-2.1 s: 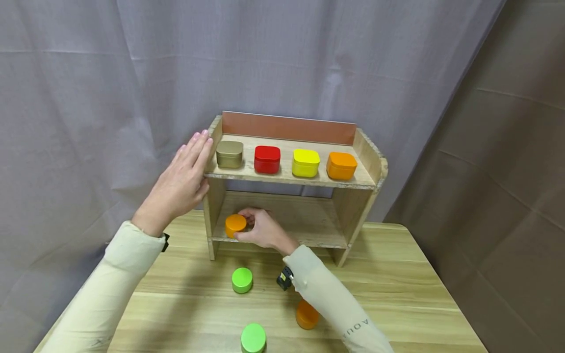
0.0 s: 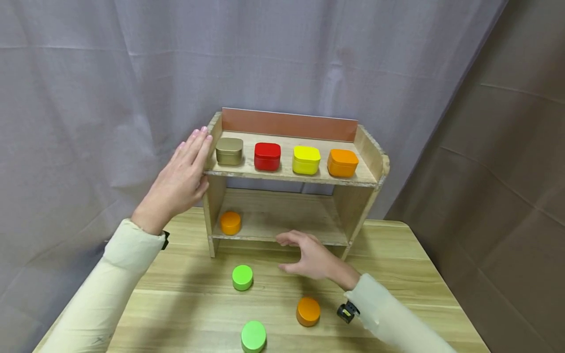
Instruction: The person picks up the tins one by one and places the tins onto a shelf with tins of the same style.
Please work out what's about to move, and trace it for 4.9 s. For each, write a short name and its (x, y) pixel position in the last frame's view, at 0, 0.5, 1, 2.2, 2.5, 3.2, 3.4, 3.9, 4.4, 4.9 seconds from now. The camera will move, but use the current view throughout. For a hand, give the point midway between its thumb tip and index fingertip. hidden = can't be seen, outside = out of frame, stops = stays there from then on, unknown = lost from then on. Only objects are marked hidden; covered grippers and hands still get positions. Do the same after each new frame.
round orange tin: (308, 312) (308, 312) (308, 312) (307, 310) (305, 305) (294, 295) (289, 290) (278, 269) (267, 249) (262, 234)
right hand: (287, 251) (313, 274) (324, 298) (316, 309) (313, 305) (302, 296) (298, 291) (288, 270) (278, 250) (273, 235)

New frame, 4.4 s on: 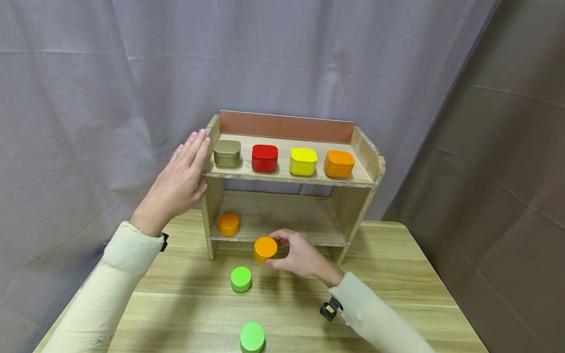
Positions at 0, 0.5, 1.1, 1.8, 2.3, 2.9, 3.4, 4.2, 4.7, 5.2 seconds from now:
round orange tin: (265, 250) (260, 235) (257, 227) stops
right hand: (276, 251) (271, 236) (268, 227) (266, 227) (270, 226) (279, 238) (278, 258) (256, 275) (251, 279) (255, 280)

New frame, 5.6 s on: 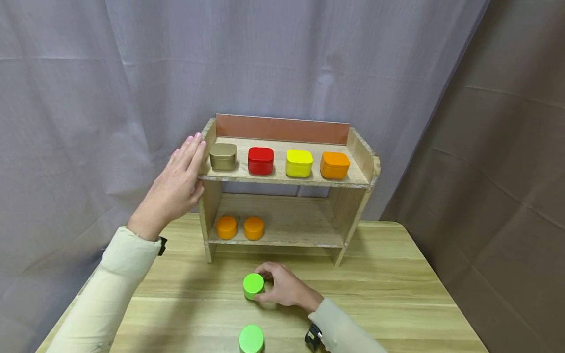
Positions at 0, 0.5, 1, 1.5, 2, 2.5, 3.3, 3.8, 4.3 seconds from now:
round green tin: (253, 286) (275, 285) (287, 271) (283, 246) (286, 232) stops
right hand: (263, 287) (284, 285) (295, 270) (293, 246) (296, 231) (295, 229) (301, 229) (311, 246) (299, 278)

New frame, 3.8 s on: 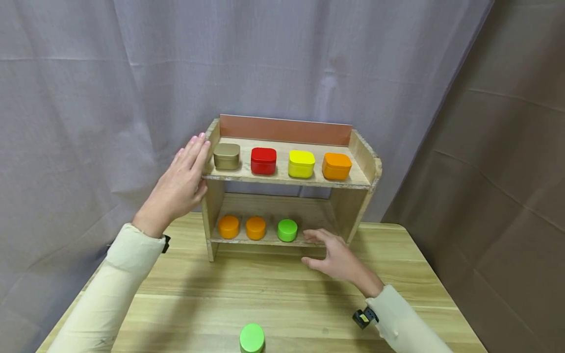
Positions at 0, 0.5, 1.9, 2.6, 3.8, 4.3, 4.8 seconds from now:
round green tin: (252, 339) (252, 339) (252, 338) (259, 323) (301, 268) (317, 248) (319, 235)
right hand: (312, 246) (301, 277) (262, 337) (269, 322) (311, 269) (327, 249) (329, 237)

